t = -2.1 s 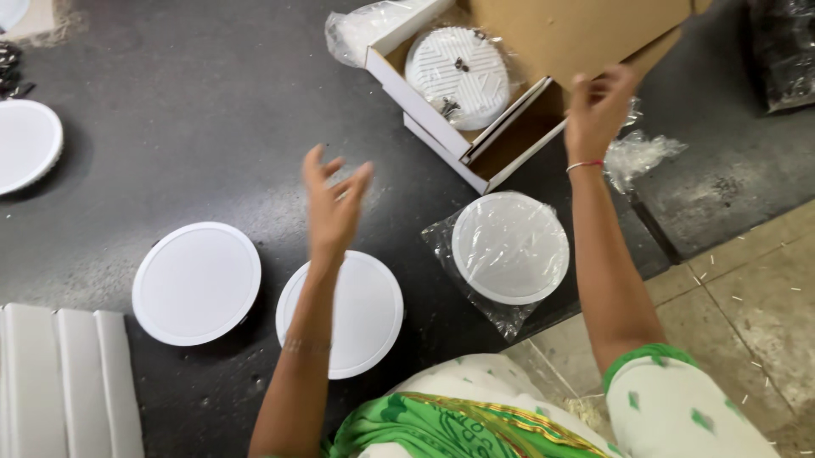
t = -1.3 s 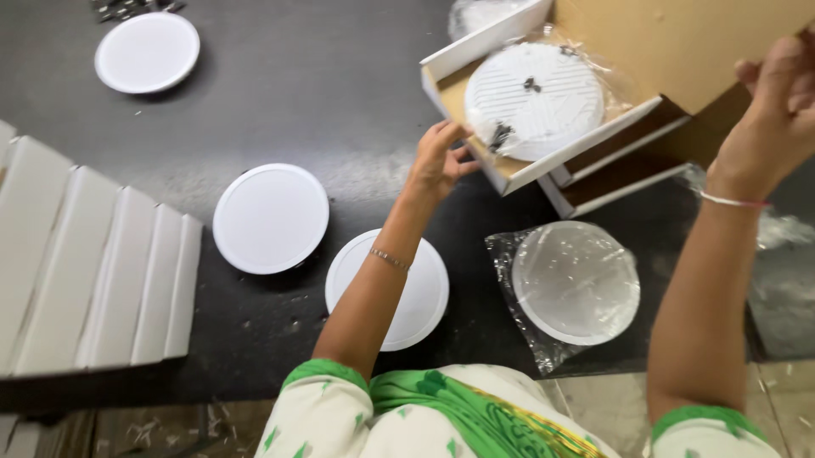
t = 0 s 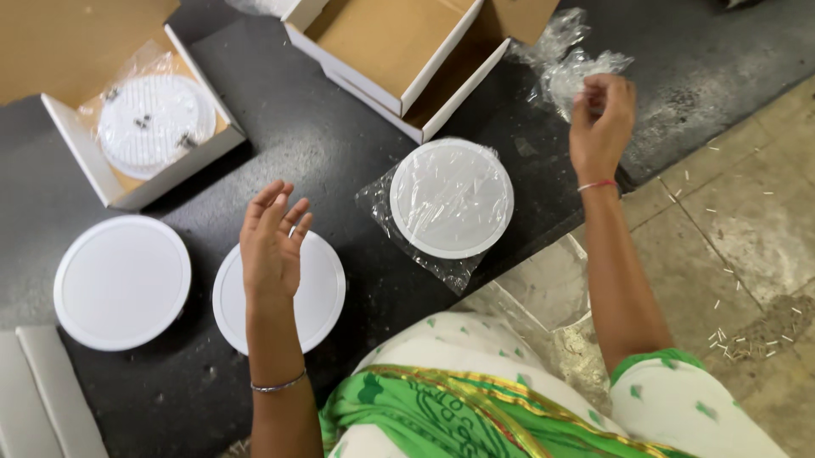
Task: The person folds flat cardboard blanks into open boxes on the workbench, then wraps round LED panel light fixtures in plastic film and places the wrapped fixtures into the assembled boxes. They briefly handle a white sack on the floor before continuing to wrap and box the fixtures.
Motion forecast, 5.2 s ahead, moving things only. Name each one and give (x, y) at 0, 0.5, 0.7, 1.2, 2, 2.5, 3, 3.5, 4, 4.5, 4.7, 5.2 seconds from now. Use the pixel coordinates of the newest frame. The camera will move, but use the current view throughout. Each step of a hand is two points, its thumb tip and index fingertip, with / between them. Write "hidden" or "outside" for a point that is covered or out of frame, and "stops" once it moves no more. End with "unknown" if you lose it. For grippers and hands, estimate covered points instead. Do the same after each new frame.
open white cardboard box: (386, 38) (386, 38) (386, 38) (386, 38) (386, 15) (287, 32) (305, 22) (317, 53) stops
open white cardboard box: (439, 92) (439, 92) (439, 92) (439, 92) (433, 89) (433, 78) (452, 130) (438, 130) (424, 120) (437, 104) stops
round white LED fixture in plastic: (451, 198) (453, 193) (438, 104) outside (383, 22) (291, 34) (306, 24) (315, 45) stops
clear plastic film bag: (579, 76) (579, 76) (579, 76) (579, 76) (579, 76) (579, 76) (581, 80) (583, 83) (584, 87) (662, 118) (575, 181) (332, 285)
left hand: (279, 202)/(277, 186) (421, 211)/(391, 189) (388, 174)/(344, 143) (355, 168)/(333, 151) (433, 125)/(368, 99) (415, 114)/(383, 95) (422, 187)/(388, 145) (420, 202)/(366, 172) (413, 184)/(358, 165) (503, 186)/(439, 137) (490, 184)/(450, 156) (233, 283)/(228, 262)
right hand: (569, 104)/(576, 93) (496, 173)/(498, 139) (497, 107)/(524, 59) (383, 42)/(379, 33) (444, 29)/(439, 33) outside outside (459, 244)/(435, 229) (566, 102)/(591, 74) (683, 101)/(705, 103) (587, 157)/(602, 140) (447, 222)/(416, 233)

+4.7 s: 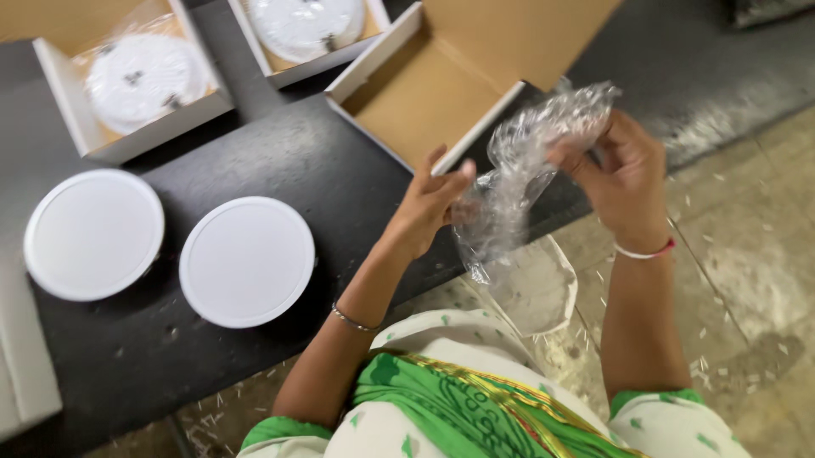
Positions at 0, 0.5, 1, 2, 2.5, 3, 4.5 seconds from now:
round white LED fixture: (247, 261) (247, 261) (247, 261) (247, 261) (255, 253) (366, 171) (376, 223)
clear plastic film bag: (522, 165) (302, 241) (266, 276) (134, 325) (115, 332) (165, 304) (277, 176)
left hand: (466, 175)/(433, 145) (199, 246)/(196, 224) (182, 300)/(157, 266) (259, 300)/(193, 271) (147, 305)/(130, 306) (239, 274)/(240, 211) (354, 256)/(370, 202)
right hand: (557, 152)/(572, 137) (416, 206)/(384, 214) (332, 179)/(335, 189) (277, 315)/(230, 259) (300, 294)/(264, 275) (421, 152)/(408, 158) (432, 212)/(421, 218)

